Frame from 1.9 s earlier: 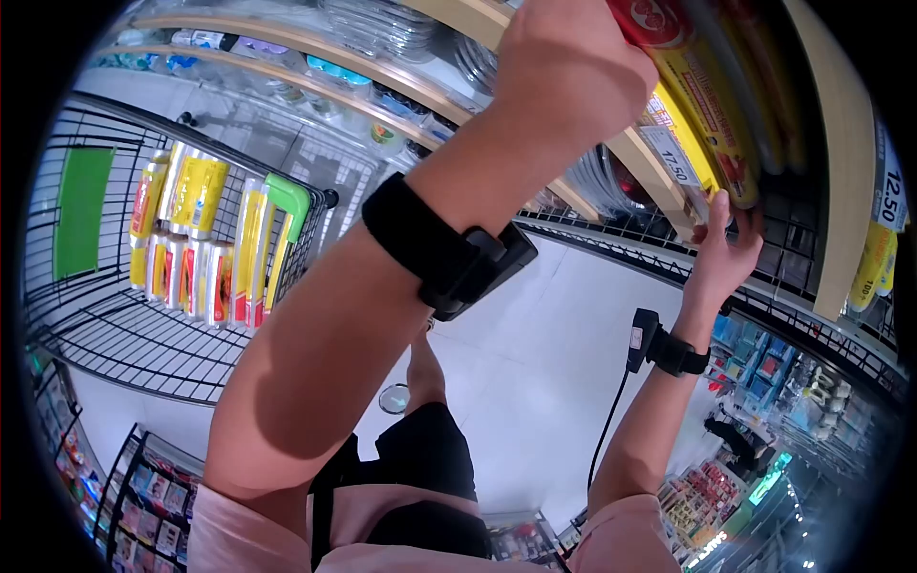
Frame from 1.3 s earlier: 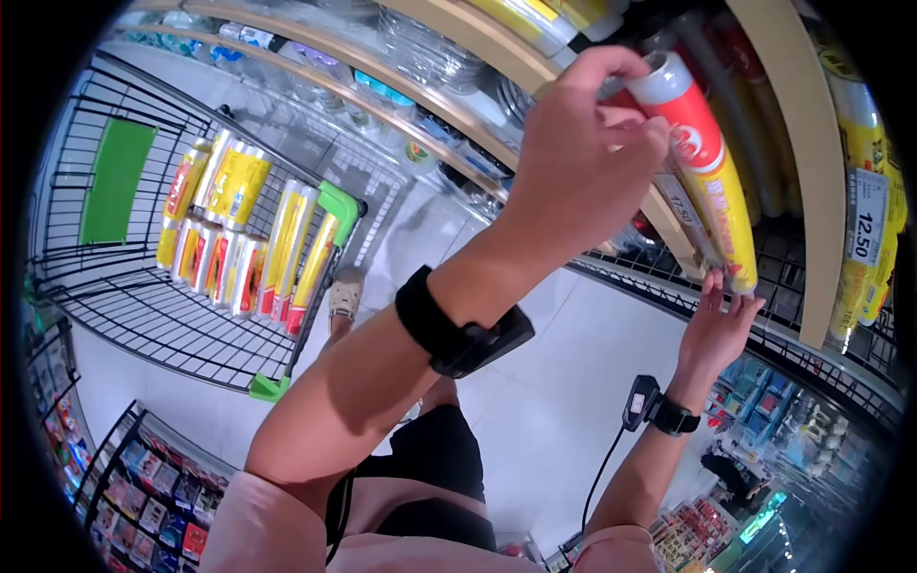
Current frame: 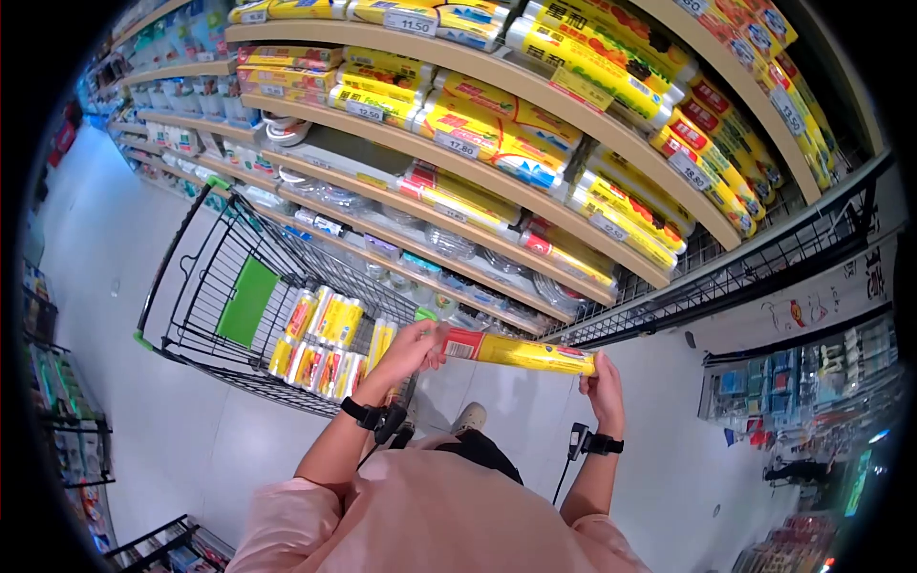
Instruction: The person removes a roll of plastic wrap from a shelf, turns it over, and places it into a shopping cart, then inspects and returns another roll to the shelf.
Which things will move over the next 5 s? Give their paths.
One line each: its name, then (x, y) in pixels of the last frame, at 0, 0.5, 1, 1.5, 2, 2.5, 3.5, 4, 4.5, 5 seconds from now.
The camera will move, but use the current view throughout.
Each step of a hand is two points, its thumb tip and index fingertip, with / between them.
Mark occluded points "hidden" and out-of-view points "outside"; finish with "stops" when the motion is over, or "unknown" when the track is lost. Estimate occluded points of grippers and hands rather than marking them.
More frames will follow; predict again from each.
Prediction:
long yellow plastic wrap roll with red end: (513, 351) (509, 350) (522, 336) (523, 330) (507, 326) (333, 333) (375, 346) stops
left hand: (443, 328)/(445, 340) (437, 320)/(443, 334) (449, 337)/(452, 298) (441, 341)/(436, 310) (431, 343)/(432, 298) (302, 349)/(289, 344) (363, 344)/(364, 339) (382, 352)/(384, 347) (414, 349)/(411, 347) (483, 343)/(479, 341)
right hand: (600, 352)/(584, 362) (598, 363)/(589, 354) (608, 352)/(608, 338) (609, 353)/(626, 323) (592, 340)/(604, 316) (548, 359)/(564, 340) (551, 374)/(549, 366) (550, 372)/(548, 363) (570, 374)/(565, 367) (588, 345)/(583, 342)

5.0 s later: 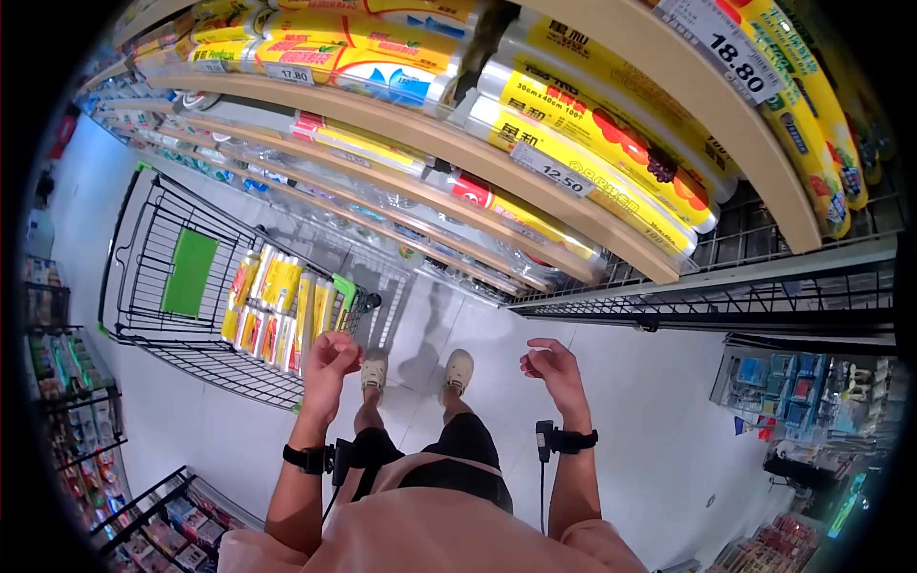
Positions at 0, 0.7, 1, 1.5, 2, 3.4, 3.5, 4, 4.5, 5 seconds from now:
long yellow plastic wrap roll with red end: hidden (526, 181) (526, 181) (526, 181) (526, 181) (525, 184) (528, 182) (530, 190) (527, 196) (492, 215)
left hand: (353, 347)/(349, 344) (358, 333)/(354, 325) (366, 345)/(363, 337) (416, 305)/(412, 290) (448, 214)/(444, 187) (462, 178)/(468, 148) (464, 176)/(464, 140) (467, 172)/(463, 151) (465, 177)/(457, 174) (436, 217)/(425, 181)
right hand: (533, 353)/(530, 345) (477, 375)/(474, 374) (464, 356)/(462, 355) (509, 279)/(511, 277) (593, 239)/(603, 231) (598, 218)/(614, 201) (603, 218)/(620, 202) (604, 218)/(624, 205) (591, 234)/(613, 220) (581, 267)/(605, 250)

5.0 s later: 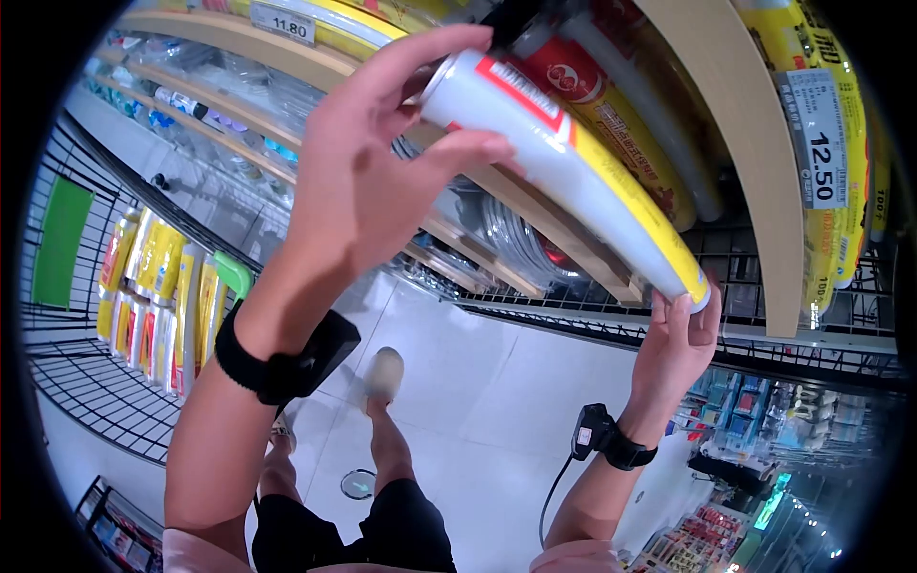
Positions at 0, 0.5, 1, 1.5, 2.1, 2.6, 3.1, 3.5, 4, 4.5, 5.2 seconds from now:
long yellow plastic wrap roll with red end: (580, 172) (391, 421) (278, 536) outside outside (188, 452) (261, 427) (338, 380) (282, 350) (209, 358) (262, 333)
left hand: (484, 141)/(488, 43) (217, 470)/(190, 421) unknown
right hand: (685, 294)/(704, 271) (526, 523)/(575, 463) unknown

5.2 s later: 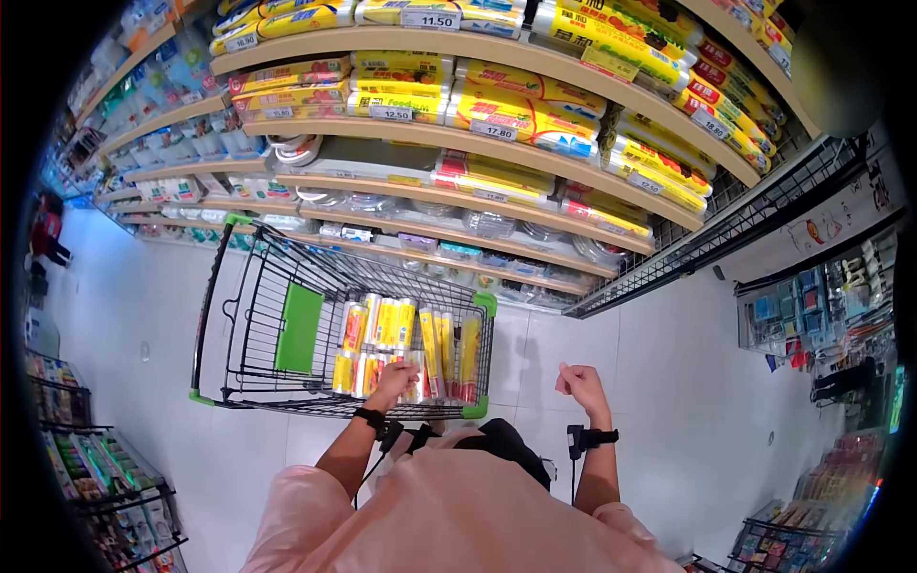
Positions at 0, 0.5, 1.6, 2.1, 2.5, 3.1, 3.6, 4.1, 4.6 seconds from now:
black wire shopping cart with green trim: (344, 327) (343, 328) (337, 333) (327, 348) (312, 358) (294, 353) (283, 335) (279, 321) (271, 308)
left hand: (416, 365)/(417, 370) (363, 425)/(364, 417) (276, 419)/(273, 406) (268, 429)/(264, 424) (250, 442)/(246, 434) (234, 439)/(229, 432) (226, 417)/(222, 408) (238, 406)/(242, 403) (261, 394)/(257, 387)
right hand: (560, 367)/(559, 378) (549, 468)/(546, 467) (406, 451)/(408, 444) (391, 461)/(411, 440) (400, 467)/(424, 453) (387, 475)/(397, 447) (365, 441)/(368, 434) (357, 426)/(358, 415) (379, 460)/(389, 446)

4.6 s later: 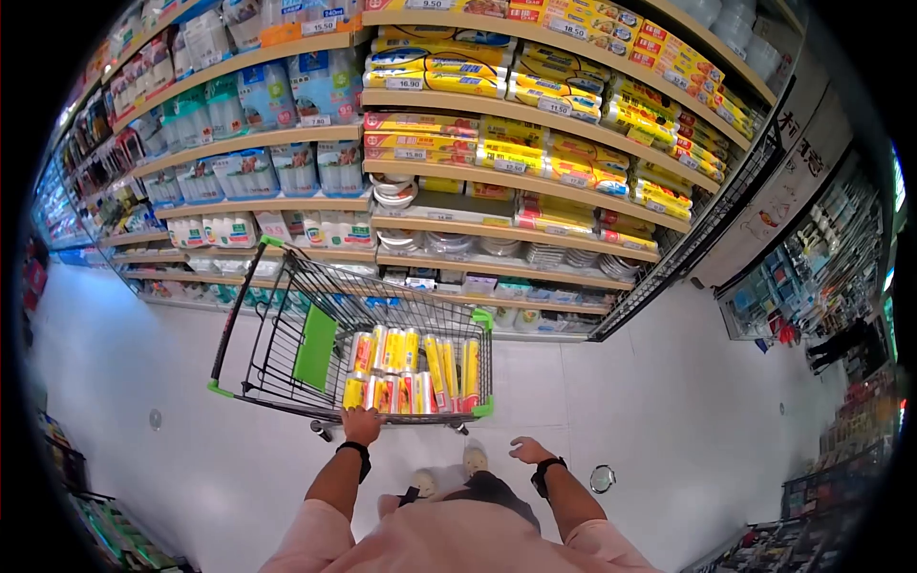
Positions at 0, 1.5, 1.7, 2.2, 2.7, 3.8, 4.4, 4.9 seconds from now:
long yellow plastic wrap roll with red end: (436, 371) (399, 362) (395, 350) stops
short yellow and orange plastic wrap roll: (362, 352) (362, 352) (362, 352) (362, 352) (362, 352) (412, 309) (480, 299) (514, 297)
black wire shopping cart with green trim: (355, 347) (321, 343) (321, 343) (321, 343) (317, 347) (315, 332) stops
left hand: (381, 418)/(372, 414) (415, 417)/(416, 394) (419, 405)/(419, 390) (342, 350)/(342, 345) (323, 352)/(319, 349) (405, 323)/(399, 302) (463, 306)/(470, 284) (531, 308)/(507, 266)
right hand: (510, 455)/(511, 443) (557, 381)/(553, 384) (536, 369)/(533, 371) (471, 365)/(472, 365) (433, 364)/(438, 365) (396, 289)/(406, 270) (520, 305)/(528, 256) (556, 317)/(563, 279)

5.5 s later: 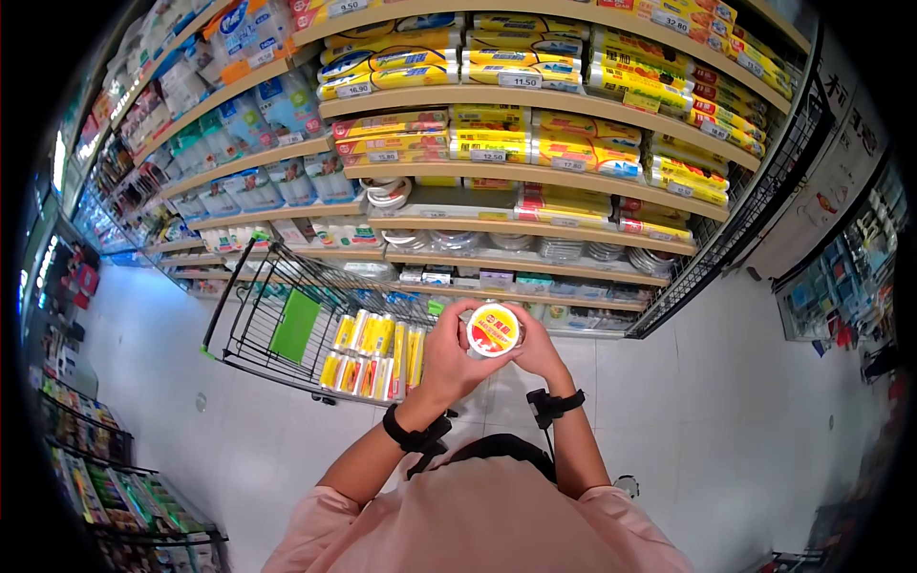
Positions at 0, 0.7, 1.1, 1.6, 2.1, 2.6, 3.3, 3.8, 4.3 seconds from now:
short yellow and orange plastic wrap roll: (490, 331) (490, 316) (518, 318) (499, 315) (493, 261) (481, 246) (479, 263) (482, 194) (486, 189)
left hand: (511, 354)/(479, 306) (443, 300)/(457, 315) (501, 332)/(525, 360) (487, 317)/(474, 284) (457, 269)/(445, 241) (443, 248)/(440, 239) (452, 273)/(447, 265) (465, 203)/(461, 197) (473, 201)/(469, 203)
right hand: (497, 345)/(499, 304) (527, 332)/(537, 288) (508, 348)/(514, 312) (513, 345)/(528, 298) (519, 273)/(534, 245) (507, 251)/(519, 228) (508, 270)/(514, 257) (494, 208)/(502, 198) (499, 222)/(498, 211)

